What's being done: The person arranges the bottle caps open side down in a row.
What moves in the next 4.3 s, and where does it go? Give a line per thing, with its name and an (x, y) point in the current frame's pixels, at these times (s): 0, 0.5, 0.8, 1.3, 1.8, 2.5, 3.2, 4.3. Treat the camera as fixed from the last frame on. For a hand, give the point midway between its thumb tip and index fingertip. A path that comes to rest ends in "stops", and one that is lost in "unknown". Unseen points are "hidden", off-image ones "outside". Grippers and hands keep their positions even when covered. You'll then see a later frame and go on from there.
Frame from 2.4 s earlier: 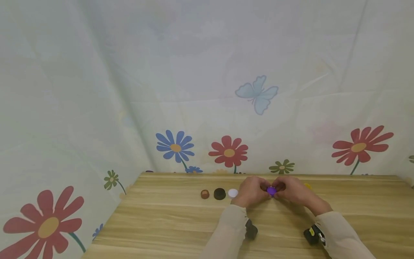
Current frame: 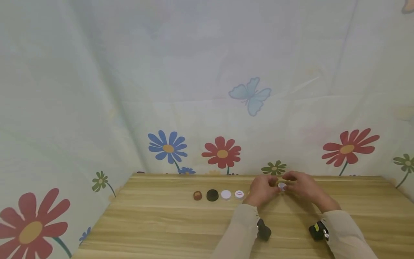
white bottle cap with dark print: (282, 186) (283, 186) (282, 185) (282, 185) (278, 182) (277, 179) (277, 181) (276, 183)

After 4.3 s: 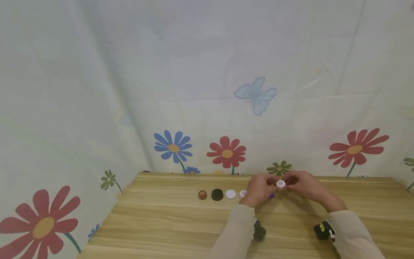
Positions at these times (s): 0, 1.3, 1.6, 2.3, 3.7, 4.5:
left hand: (275, 183) (274, 190) (275, 190) (276, 189) (297, 191) (296, 187)
right hand: (276, 184) (276, 190) (276, 191) (277, 189) (301, 189) (299, 185)

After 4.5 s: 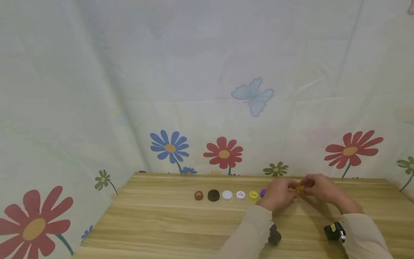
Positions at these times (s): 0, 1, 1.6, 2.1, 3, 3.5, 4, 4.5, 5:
orange-yellow bottle cap: (300, 189) (294, 183) (294, 182) (294, 183) (292, 184) (290, 186) (289, 189) (288, 192) (289, 194)
left hand: (292, 188) (287, 183) (286, 182) (286, 181) (285, 183) (282, 184) (282, 187) (282, 190) (282, 192)
right hand: (295, 186) (289, 183) (288, 182) (290, 181) (288, 184) (286, 186) (285, 189) (284, 192) (285, 193)

